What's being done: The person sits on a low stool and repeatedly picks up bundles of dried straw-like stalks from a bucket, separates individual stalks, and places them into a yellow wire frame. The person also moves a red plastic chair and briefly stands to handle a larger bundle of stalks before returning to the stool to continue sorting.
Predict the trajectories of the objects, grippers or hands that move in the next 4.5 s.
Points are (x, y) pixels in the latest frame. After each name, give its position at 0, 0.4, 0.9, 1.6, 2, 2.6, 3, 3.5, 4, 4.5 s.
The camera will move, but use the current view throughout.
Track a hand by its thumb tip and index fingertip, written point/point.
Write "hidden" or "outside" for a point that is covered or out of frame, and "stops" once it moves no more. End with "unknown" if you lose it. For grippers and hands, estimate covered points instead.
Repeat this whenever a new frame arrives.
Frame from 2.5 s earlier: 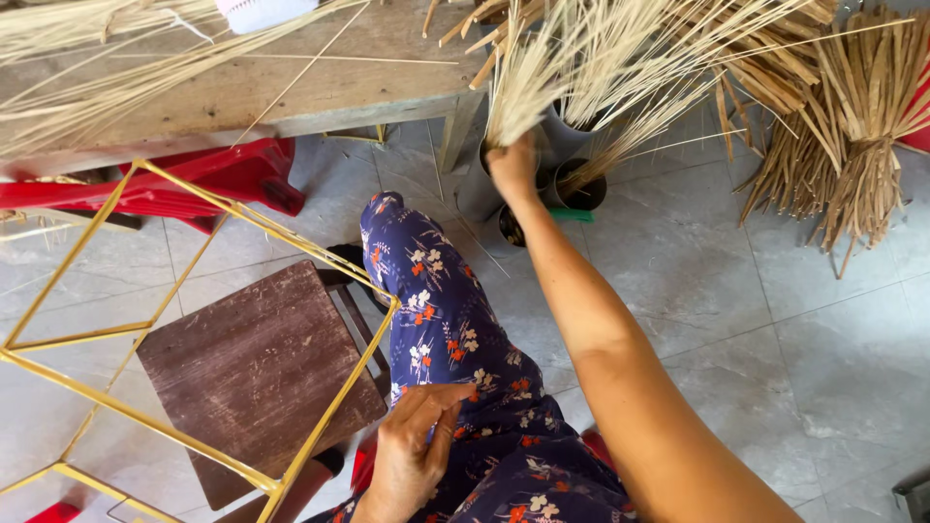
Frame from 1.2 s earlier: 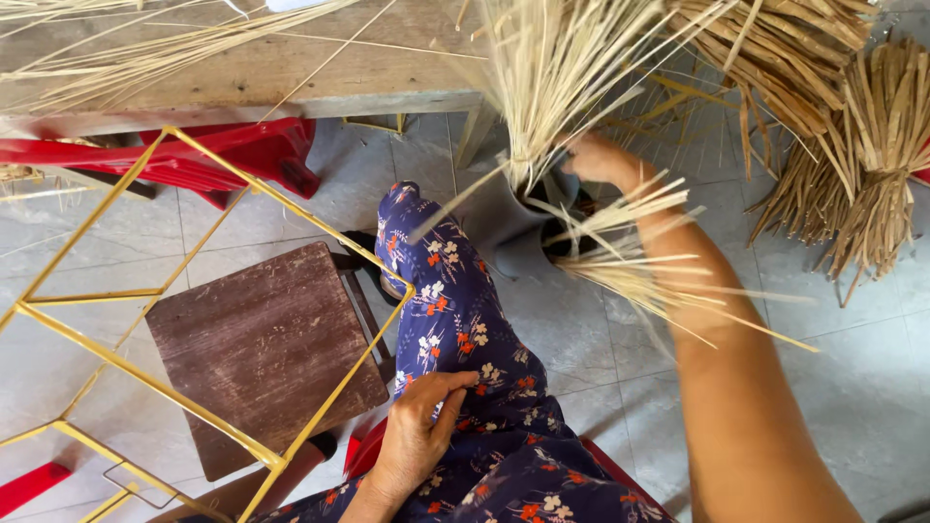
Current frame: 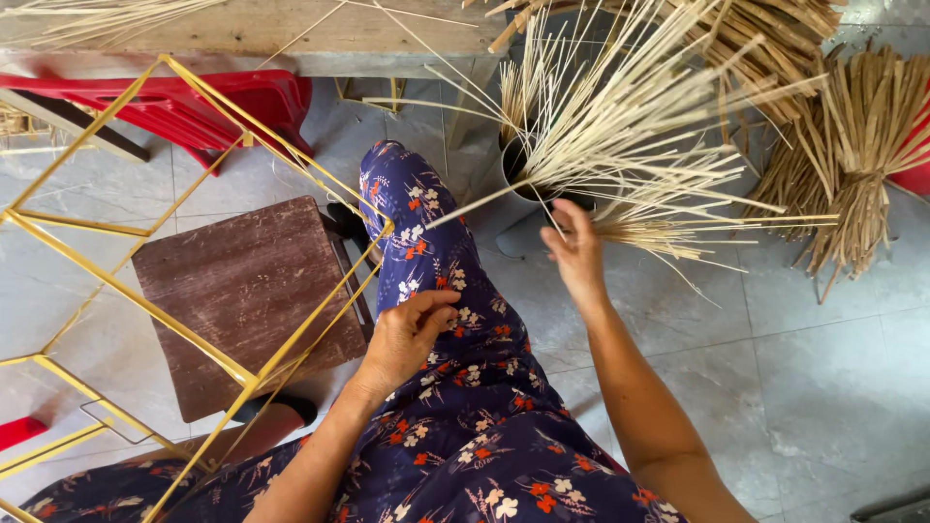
large bundle of pale stalks: (603, 123) (603, 123) (603, 123) (528, 115) (516, 127) (495, 109) (510, 119) (492, 137) (545, 110) (452, 67)
left hand: (446, 310)/(453, 295) (426, 290)/(436, 275) (457, 286)/(461, 263) (445, 308)/(458, 271) (421, 277)/(433, 238) (407, 282)/(392, 229) (426, 267)/(429, 246) (466, 332)/(479, 275) (394, 244)/(386, 210) (493, 140)/(472, 128)
right hand: (539, 226)/(549, 199) (599, 275)/(575, 279) (555, 257)/(540, 238) (521, 200)/(520, 185) (515, 256)/(512, 250) (479, 173)/(500, 150) (480, 187)/(491, 175) (468, 194)/(472, 172) (521, 110)/(503, 97) (444, 105)/(429, 75)

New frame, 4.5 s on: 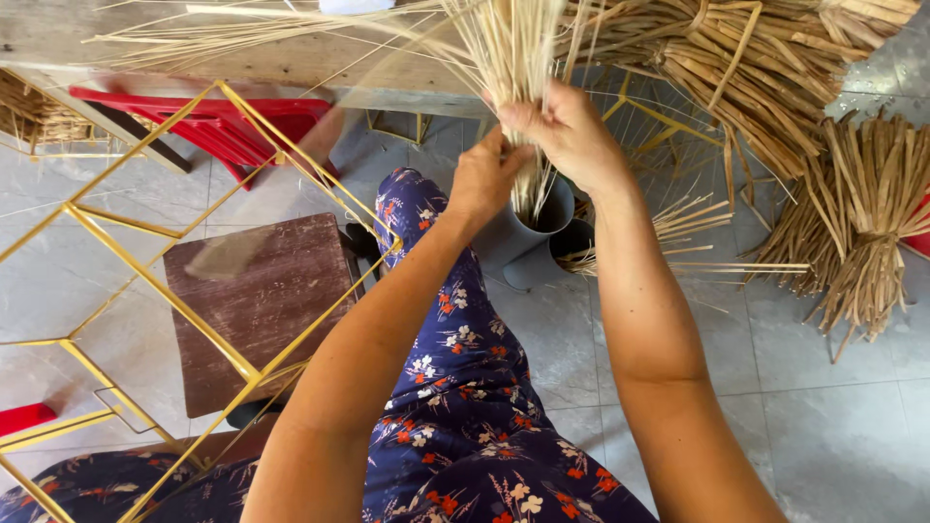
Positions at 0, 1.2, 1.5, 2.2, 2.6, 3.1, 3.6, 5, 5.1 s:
large bundle of pale stalks: (516, 73) (571, 116) (569, 135) (583, 80) (441, 77) (172, 219) (32, 418) (16, 380) (43, 351)
thin bunch of pale stalks: hidden hidden hidden hidden hidden hidden hidden (456, 163) (480, 158)
left hand: (532, 151)/(514, 141) (515, 171)/(498, 130) (517, 209)/(495, 165) (551, 194)/(516, 129) (472, 79)/(488, 97) (67, 147)/(157, 116) (114, 340)/(102, 315) (30, 337)/(26, 330) (77, 309)/(68, 301)
right hand: (500, 109)/(489, 87) (523, 188)/(535, 160) (527, 210)/(524, 178) (540, 111)/(536, 103) (542, 142)/(556, 86) (459, 282)/(454, 288) (302, 343)/(295, 316) (445, 103)/(433, 108) (476, 107)/(465, 111)

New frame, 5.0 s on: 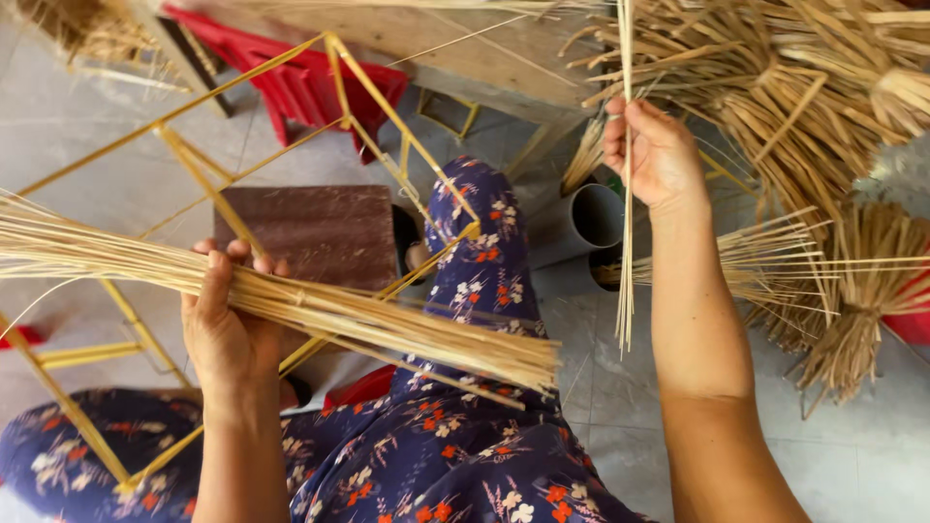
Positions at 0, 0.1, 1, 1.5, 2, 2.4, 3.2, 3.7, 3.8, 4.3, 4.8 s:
large bundle of pale stalks: (269, 295) (304, 276) (364, 212) (351, 214) (299, 242) (296, 252) (431, 244) (487, 208) (490, 208) (524, 227) (524, 231)
thin bunch of pale stalks: (628, 167) (645, 167) (752, 159) (688, 168) stops
loose bunch of pale stalks: hidden hidden hidden hidden hidden hidden (516, 224) (580, 207) (607, 209) (595, 234) (594, 245)
left hand: (216, 255)/(207, 248) (269, 236)/(258, 227) (389, 207)/(386, 190) (395, 227)/(396, 211) (354, 258)/(344, 231) (364, 268)/(351, 252) (464, 245)/(451, 234) (528, 238)/(520, 226) (533, 238)/(526, 227) (564, 265)/(558, 243) (565, 272)/(561, 245)
right hand: (633, 107)/(617, 110) (654, 118)/(639, 119) (671, 201)/(667, 196) (565, 240)/(548, 233) (416, 271)/(415, 277) (416, 279)/(417, 279) (520, 259)/(505, 258) (573, 250)/(566, 253) (597, 249)/(587, 249) (583, 282)/(577, 284) (573, 297)/(576, 296)

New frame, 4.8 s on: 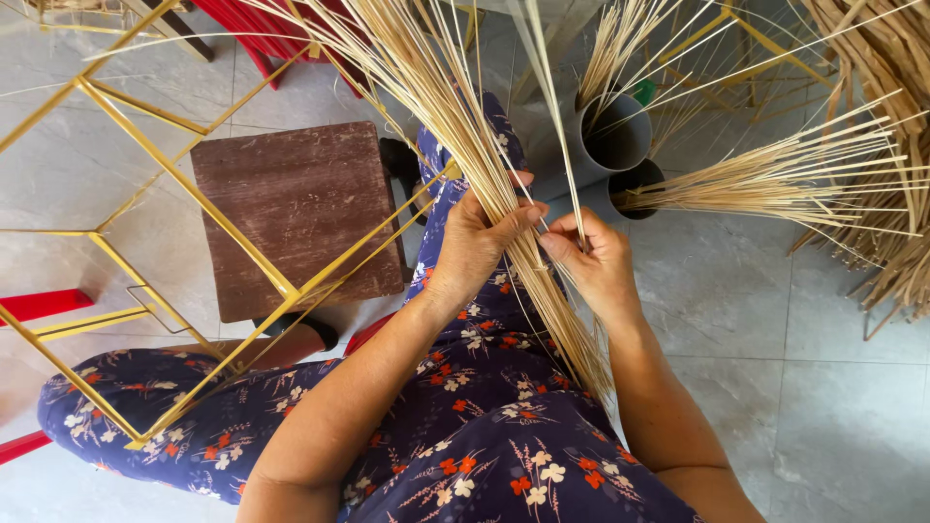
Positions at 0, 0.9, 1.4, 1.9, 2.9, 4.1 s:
large bundle of pale stalks: (480, 167) (480, 173) (369, 184) (447, 178) (466, 183) (499, 193)
loose bunch of pale stalks: (567, 174) (572, 174) (502, 141) (539, 168) (604, 165) (584, 202)
left hand: (529, 211)/(525, 179) (525, 211)/(520, 182) (423, 204)/(408, 160) (502, 211)/(488, 161) (514, 219)/(511, 175) (547, 246)/(537, 193)
right hand: (544, 236)/(549, 235) (561, 227)/(554, 216) (489, 180)/(477, 199) (520, 227)/(525, 227) (586, 200)/(577, 202) (558, 242)/(561, 241)

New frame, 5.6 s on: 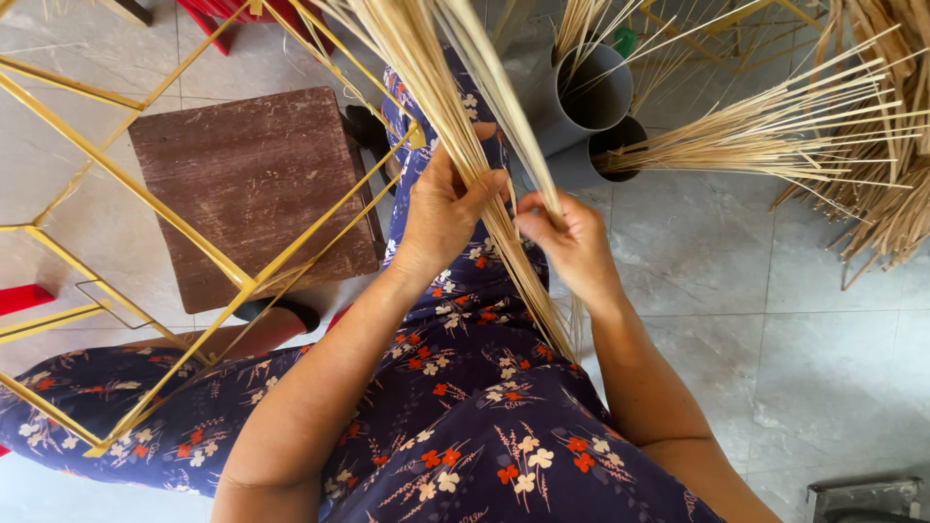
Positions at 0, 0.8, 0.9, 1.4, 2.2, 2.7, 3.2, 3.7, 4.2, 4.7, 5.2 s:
large bundle of pale stalks: (462, 145) (441, 148) (444, 148) (435, 146) (385, 152) (133, 200) (108, 243) (81, 255) (37, 276) (75, 267) (60, 268)
loose bunch of pale stalks: (535, 167) (538, 146) (536, 146) (560, 138) (547, 135) (750, 57) (300, 163) (273, 158) (686, 81) (295, 129) (202, 176)
left hand: (501, 172)/(490, 131) (485, 176)/(477, 149) (489, 176)/(483, 154) (483, 182)/(481, 151) (429, 156)/(427, 136) outside/(8, 137) (32, 177)/(44, 166) (24, 196)/(7, 166) outside outside outside
right hand: (519, 217)/(519, 206) (525, 184)/(522, 188) (523, 191)/(513, 187) (551, 181)/(544, 193) (529, 168)/(527, 174) (721, 74)/(717, 100) (290, 201)/(280, 202) (270, 205)/(286, 211) outside/(739, 12) (281, 148)/(280, 171) (195, 225)/(213, 231)

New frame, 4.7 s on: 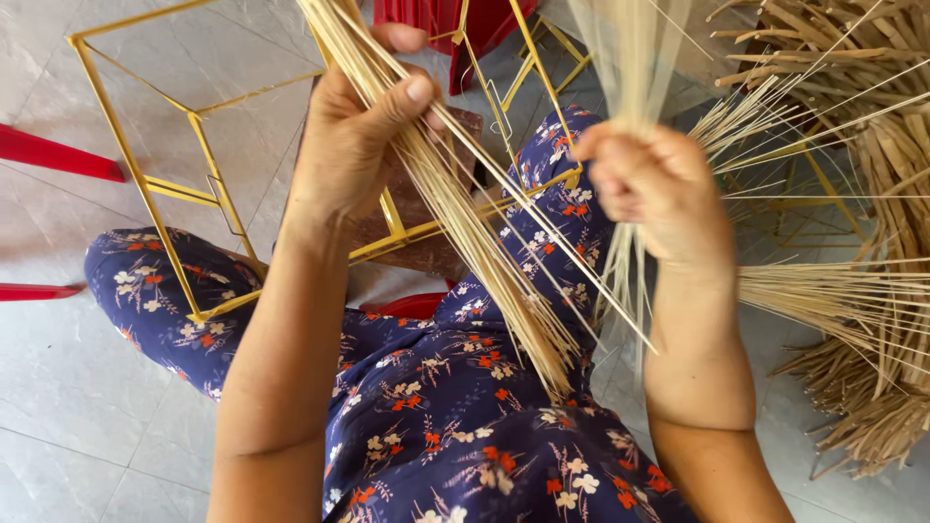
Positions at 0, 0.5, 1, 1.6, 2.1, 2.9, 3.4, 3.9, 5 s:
large bundle of pale stalks: (421, 160) (422, 155) (409, 146) (441, 159) (427, 150) (444, 159) (398, 149) (340, 139) (850, 204)
loose bunch of pale stalks: (632, 138) (546, 140) (686, 152) (774, 153) (631, 153) (629, 161) (721, 178) (908, 276) (845, 221)
left hand: (418, 85)/(411, 42) (437, 92)/(431, 41) (402, 68)/(389, 33) (434, 70)/(425, 41) (429, 54)/(417, 23) (443, 56)/(425, 22) (331, 15)/(330, 4) outside outside
right hand: (614, 146)/(588, 160) (518, 170)/(513, 179) (678, 182)/(667, 188) (742, 169)/(708, 169) (608, 193)/(604, 201) (597, 200)/(573, 190) (670, 247)/(660, 263) (871, 275)/(842, 283) (810, 189)/(817, 191)

